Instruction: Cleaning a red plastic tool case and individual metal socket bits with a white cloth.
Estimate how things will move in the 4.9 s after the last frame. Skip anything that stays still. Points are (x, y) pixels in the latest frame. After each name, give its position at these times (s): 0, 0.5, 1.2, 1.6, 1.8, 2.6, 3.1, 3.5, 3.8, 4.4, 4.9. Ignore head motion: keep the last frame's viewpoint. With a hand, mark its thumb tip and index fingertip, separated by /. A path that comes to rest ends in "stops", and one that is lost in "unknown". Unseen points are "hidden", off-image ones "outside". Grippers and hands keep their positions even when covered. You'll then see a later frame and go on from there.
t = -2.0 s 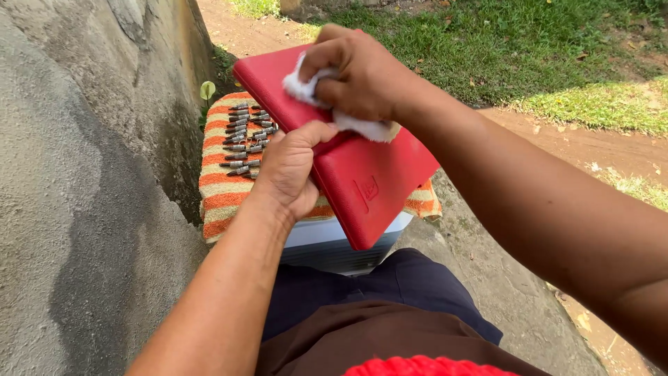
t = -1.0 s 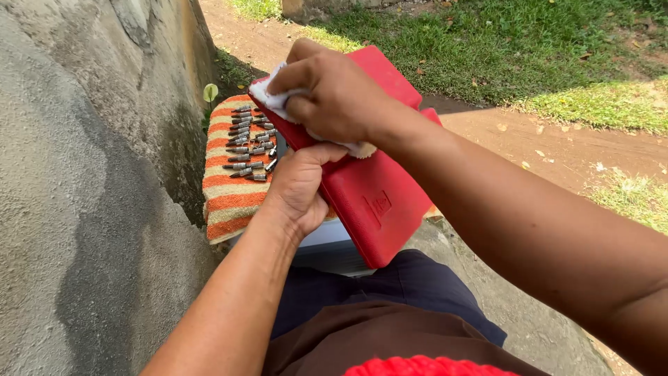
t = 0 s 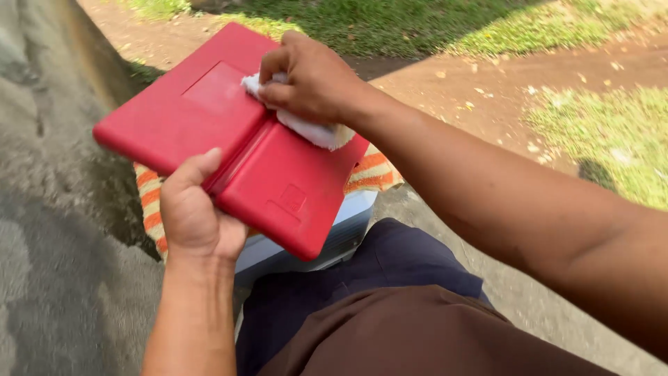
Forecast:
red plastic tool case: (250, 141) (249, 144) (226, 150) (231, 156) (216, 141) (228, 154) (246, 129) (260, 148) (257, 149) (237, 140) (223, 101)
white cloth: (301, 120) (320, 128) (305, 147) (307, 152) (276, 160) (305, 160) (317, 77) (324, 94) (308, 112) (274, 135) (290, 105)
left hand: (213, 150)/(226, 122) (223, 149)/(224, 124) (208, 142)/(203, 130) (202, 147)/(205, 131) (178, 137)/(191, 122) (204, 159)/(207, 141) (209, 151)/(214, 128) (231, 157)/(234, 136) (231, 160)/(239, 138) (169, 137)/(211, 113) (128, 128)/(174, 91)
right hand: (262, 96)/(269, 90) (274, 105)/(283, 101) (243, 121)/(246, 109) (251, 126)/(248, 122) (241, 148)/(230, 140) (261, 132)/(257, 124) (286, 28)/(292, 27) (276, 66)/(271, 57) (265, 74)/(255, 64) (273, 127)/(264, 116) (280, 82)/(284, 67)

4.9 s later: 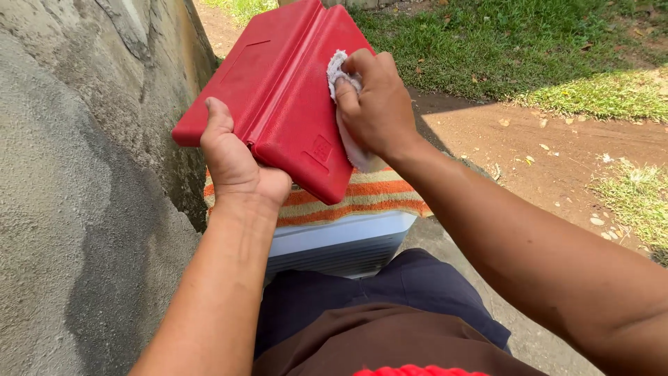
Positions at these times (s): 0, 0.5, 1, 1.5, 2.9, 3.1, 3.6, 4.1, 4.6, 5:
red plastic tool case: (287, 89) (282, 93) (272, 86) (270, 70) (287, 79) (286, 71) (297, 63) (302, 56) (287, 63) (290, 61)
white cloth: (344, 104) (362, 131) (354, 124) (350, 106) (339, 96) (307, 99) (297, 105) (304, 100) (320, 78) (307, 84)
left hand: (205, 96)/(248, 72) (196, 93)/(238, 72) (186, 79)/(241, 60) (213, 72)/(238, 53) (247, 79)/(274, 61) (245, 77)/(273, 62) (250, 75)/(290, 64) (249, 70)/(295, 64) (239, 57)/(279, 42) (245, 56)/(275, 43)
right hand: (341, 82)/(348, 69) (359, 90)/(361, 89) (343, 95)/(361, 75) (344, 80)/(348, 65) (326, 68)/(326, 55) (314, 82)/(320, 66) (296, 109)/(296, 92) (301, 120)/(294, 98) (318, 75)/(306, 54) (309, 91)/(303, 66)

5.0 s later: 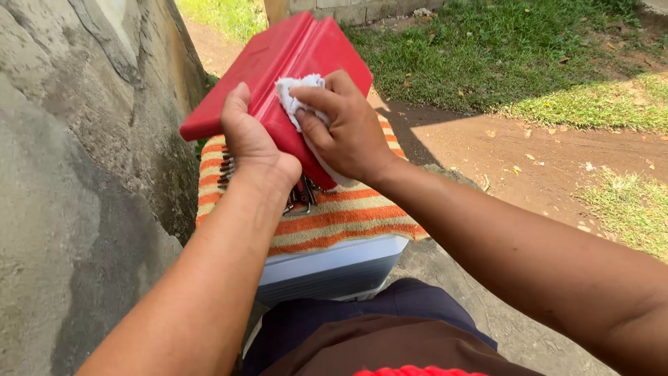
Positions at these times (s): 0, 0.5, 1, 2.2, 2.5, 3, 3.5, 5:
red plastic tool case: (284, 84) (284, 70) (286, 76) (317, 151) (330, 127) (327, 106) (312, 123) (320, 160)
white cloth: (301, 104) (280, 105) (281, 98) (418, 122) (432, 109) (442, 85) (436, 64) (359, 152)
left hand: (240, 80)/(268, 66) (247, 76)/(291, 75) (251, 79)/(277, 75) (206, 85)/(269, 106) (243, 105)/(237, 52) (245, 92)/(237, 42) (276, 109)/(264, 90) (259, 121)/(293, 123)
right hand: (302, 111)/(297, 88) (289, 127)/(271, 106) (290, 117)/(276, 110) (385, 99)/(380, 98) (402, 80)/(395, 91) (402, 58)/(394, 70) (405, 48)/(396, 52) (343, 122)/(336, 113)

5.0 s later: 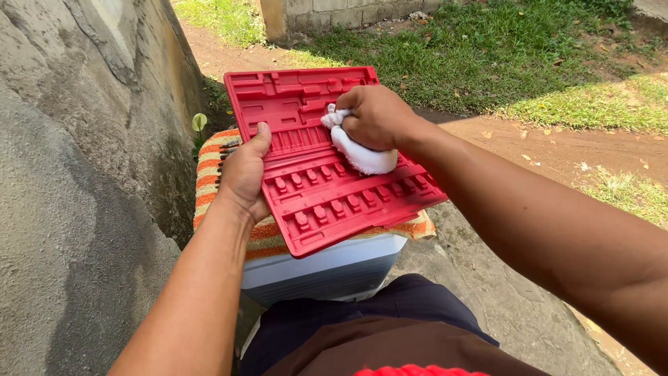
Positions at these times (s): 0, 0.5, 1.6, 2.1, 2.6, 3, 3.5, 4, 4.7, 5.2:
red plastic tool case: (322, 157) (296, 116) (287, 95) (321, 88) (309, 93) (335, 92) (375, 80) (386, 103) (389, 113) (389, 115)
white cloth: (360, 148) (382, 103) (382, 148) (417, 146) (410, 151) (368, 173) (403, 158) (409, 169) (410, 175) (409, 182)
left hand: (261, 118)/(295, 120) (234, 112)/(248, 125) (240, 116)/(230, 123) (284, 103)/(296, 105) (299, 120)/(297, 117) (316, 113)/(334, 116) (321, 106)/(329, 111) (352, 143)/(343, 144) (360, 156)/(353, 168) (341, 165)/(337, 173)
right hand: (343, 119)/(337, 110) (378, 86)/(377, 74) (366, 89)/(360, 114) (396, 108)/(393, 114) (419, 91)/(393, 111) (365, 114)/(344, 126) (405, 119)/(389, 121) (412, 132)/(402, 135) (413, 143)/(401, 148) (412, 147)/(400, 153)

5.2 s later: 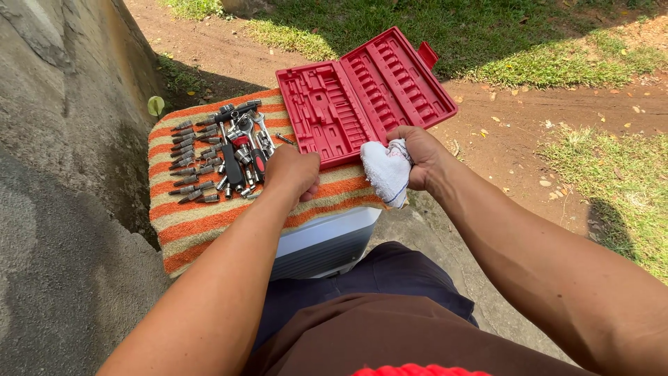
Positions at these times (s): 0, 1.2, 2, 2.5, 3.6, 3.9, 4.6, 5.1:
red plastic tool case: (361, 101) (298, 81) (326, 105) (348, 117) (336, 112) (338, 107) (347, 101) (358, 100)
white cloth: (386, 170) (405, 128) (426, 132) (441, 129) (431, 139) (430, 140) (395, 173) (410, 168)
left hand: (313, 159)/(310, 167) (291, 120)/(289, 122) (299, 127)/(289, 125) (335, 152)/(338, 150) (331, 151)/(341, 145) (336, 148)/(344, 139) (350, 137)/(363, 136) (311, 133)/(309, 127)
right hand: (387, 134)/(375, 141) (403, 59)/(375, 92) (408, 83)/(393, 85) (414, 83)/(405, 89) (411, 80)/(394, 107) (415, 74)/(391, 96) (393, 112)/(378, 119) (410, 115)/(392, 116)

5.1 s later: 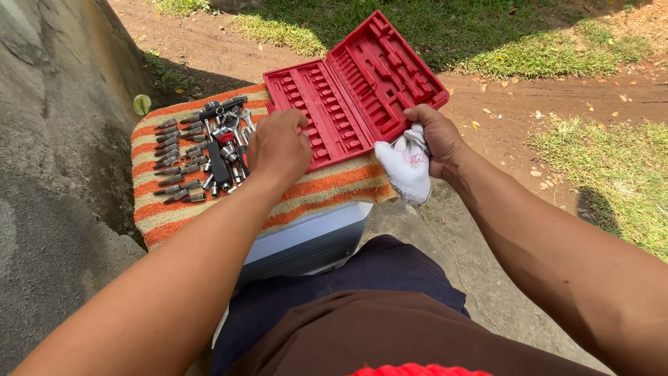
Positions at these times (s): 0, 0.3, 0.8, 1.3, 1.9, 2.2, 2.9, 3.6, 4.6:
red plastic tool case: (351, 99) (353, 101) (346, 103) (352, 103) (353, 104) (356, 106) (352, 102) (339, 108) (337, 115)
white cloth: (406, 167) (410, 170) (401, 174) (404, 164) (407, 169) (409, 172) (402, 169) (397, 175) (358, 153)
small chrome socket: (287, 181) (287, 181) (287, 181) (287, 181) (287, 181) (287, 181) (278, 157) hidden hidden
left hand: (303, 134)/(302, 127) (290, 146)/(290, 134) (283, 144)/(279, 133) (286, 151)/(281, 130) (285, 168)/(290, 155) (292, 175)/(290, 164) (280, 154)/(272, 141) (295, 144)/(285, 137) (292, 158)/(284, 142)
right hand: (405, 113)/(386, 115) (409, 115)/(387, 114) (399, 120)/(378, 121) (406, 113)/(388, 118) (408, 116)/(396, 123) (411, 119)/(392, 121) (405, 116)/(387, 118) (394, 124)/(376, 120) (316, 114)/(321, 119)

